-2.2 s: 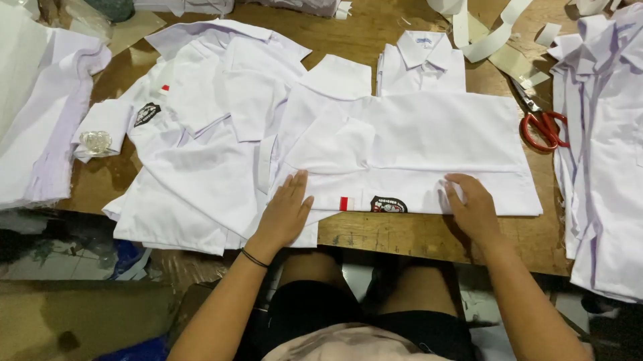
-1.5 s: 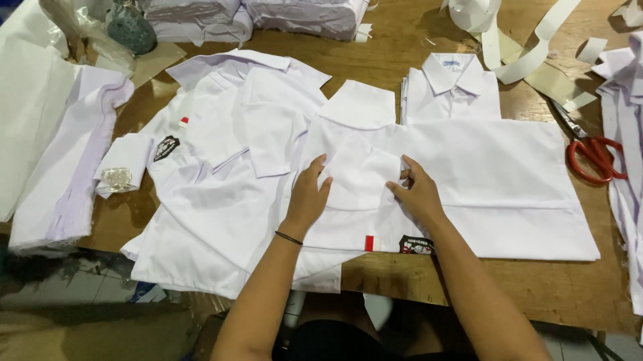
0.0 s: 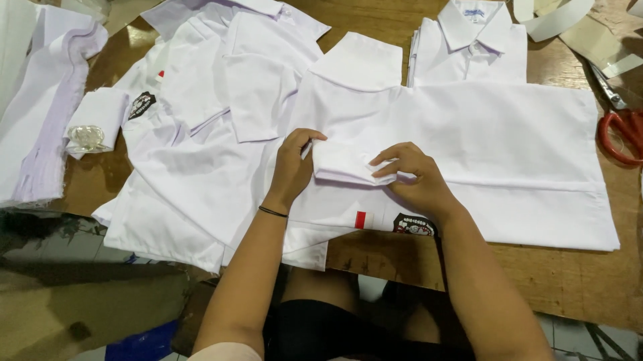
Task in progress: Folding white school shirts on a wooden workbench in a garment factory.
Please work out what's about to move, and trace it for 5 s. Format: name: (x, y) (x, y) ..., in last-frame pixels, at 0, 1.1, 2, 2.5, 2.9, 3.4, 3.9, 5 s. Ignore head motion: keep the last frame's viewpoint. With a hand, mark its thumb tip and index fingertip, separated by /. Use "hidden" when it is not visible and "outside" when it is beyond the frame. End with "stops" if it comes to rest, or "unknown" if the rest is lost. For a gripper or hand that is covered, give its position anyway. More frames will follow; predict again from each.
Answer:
left hand: (316, 144)/(324, 139) (323, 138)/(321, 144) (362, 142)/(356, 155) (359, 139)/(349, 156) (360, 153)/(366, 139) (359, 174)/(348, 147) (347, 163)/(344, 136) (317, 171)/(313, 147)
right hand: (382, 180)/(374, 178) (387, 178)/(384, 157) (395, 178)/(388, 168) (399, 169)/(395, 173) (390, 165)/(382, 159) (375, 182)/(369, 160) (379, 175)/(384, 152) (381, 195)/(400, 170)

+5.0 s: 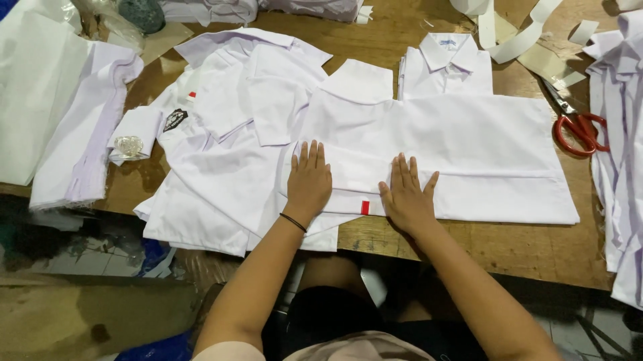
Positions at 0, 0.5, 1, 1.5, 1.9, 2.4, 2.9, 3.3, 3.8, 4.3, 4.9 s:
left hand: (327, 166)/(322, 147) (363, 171)/(358, 154) (350, 168)/(349, 152) (343, 169)/(339, 151) (344, 170)/(340, 152) (346, 168)/(341, 151) (345, 168)/(340, 151) (346, 169)/(341, 152) (345, 167)/(338, 150) (318, 105)/(307, 88) (329, 86)/(316, 99)
right hand: (381, 182)/(395, 163) (357, 186)/(361, 163) (376, 189)/(386, 166) (461, 196)/(475, 173) (513, 193)/(532, 175) (414, 186)/(418, 162) (475, 187)/(479, 167) (521, 187)/(530, 169) (548, 177)/(553, 164) (546, 112)/(544, 94) (525, 111)/(514, 98)

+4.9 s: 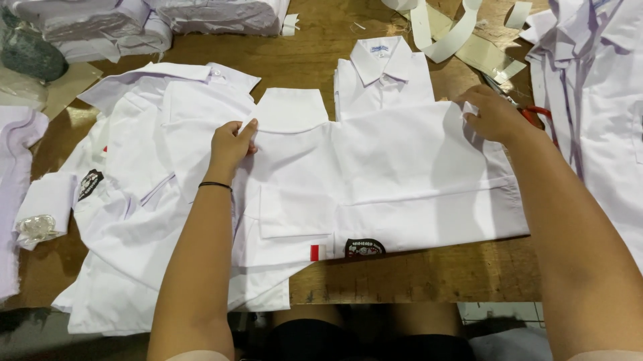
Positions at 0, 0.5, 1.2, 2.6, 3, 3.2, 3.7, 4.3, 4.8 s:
white school shirt with badge: (380, 180) (376, 180) (376, 204) (384, 199) (384, 199) (383, 198) (383, 201) (381, 201) (387, 208)
left hand: (254, 121)/(242, 138) (240, 135)/(241, 136) (253, 193)/(237, 207) (245, 165)/(240, 179) (245, 165)/(242, 178) (246, 167)/(242, 174) (309, 172)/(313, 157) (349, 198)/(341, 177) (295, 257)/(287, 229)
right hand: (469, 116)/(457, 101) (486, 113)/(483, 110) (511, 190)/(500, 189) (515, 134)/(504, 137) (508, 139)/(516, 151) (506, 137)/(514, 148) (416, 160)/(419, 138) (407, 185)/(411, 159) (528, 217)/(539, 205)

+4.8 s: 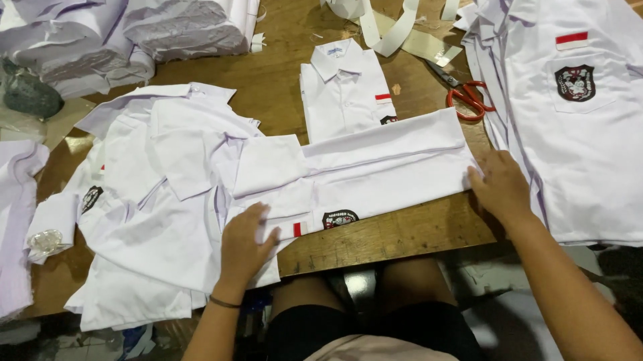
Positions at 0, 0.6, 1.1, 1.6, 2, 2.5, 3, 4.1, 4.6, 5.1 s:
white school shirt with badge: (352, 178) (350, 179) (353, 204) (356, 203) (359, 204) (358, 201) stops
left hand: (277, 229)/(268, 206) (242, 243)/(250, 238) (245, 279)/(254, 269) (347, 186)/(343, 167) (347, 188)/(339, 169) (348, 186)/(339, 168) (343, 188)/(338, 169) stops
right hand: (473, 169)/(481, 158) (480, 173)/(489, 181) (493, 205)/(504, 209) (349, 187)/(344, 167) (414, 167)/(425, 145) (374, 170)/(379, 147) (379, 175)/(383, 154) (362, 183)/(362, 163) (430, 165)/(442, 145) (340, 182)/(337, 165)

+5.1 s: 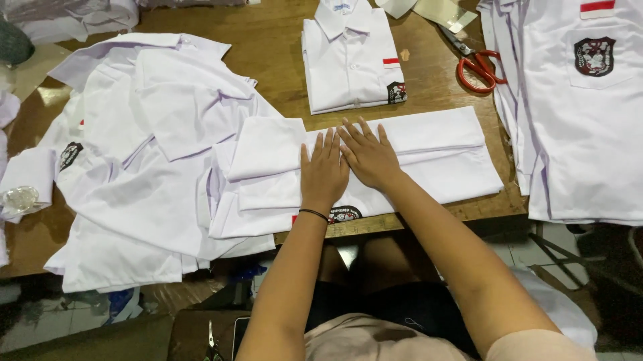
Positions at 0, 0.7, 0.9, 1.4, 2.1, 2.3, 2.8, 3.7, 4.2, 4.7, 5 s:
left hand: (343, 156)/(338, 135) (345, 156)/(339, 136) (361, 153)/(351, 132) (444, 146)/(418, 123) (383, 138)/(354, 121) (456, 149)/(434, 125) (377, 149)/(355, 129) (359, 156)/(345, 137) (238, 152)/(221, 140) (240, 155)/(244, 141) (232, 161)/(239, 157)
right hand: (342, 147)/(339, 130) (434, 131)/(442, 110) (435, 131)/(442, 111) (442, 130)/(443, 111) (440, 128)/(442, 111) (439, 130)/(443, 110) (440, 130)/(442, 111) (421, 139)/(423, 123) (310, 141)/(318, 129) (301, 144)/(301, 130) (312, 171)/(301, 168)

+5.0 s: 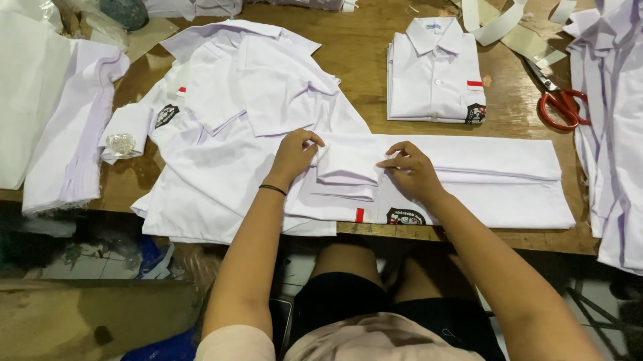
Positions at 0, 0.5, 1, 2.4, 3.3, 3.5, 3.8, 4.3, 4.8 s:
left hand: (315, 147)/(321, 144) (313, 144)/(325, 143) (329, 135)/(343, 129) (389, 156)/(385, 138) (393, 156)/(387, 135) (397, 155)/(386, 137) (371, 156)/(358, 141) (378, 151)/(369, 130) (400, 159)/(393, 141)
right hand: (388, 169)/(380, 164) (390, 164)/(379, 157) (382, 149)/(374, 138) (394, 158)/(395, 142) (505, 158)/(513, 139) (504, 160)/(514, 141) (502, 159)/(511, 146) (453, 158)/(457, 139) (427, 162)/(426, 145)

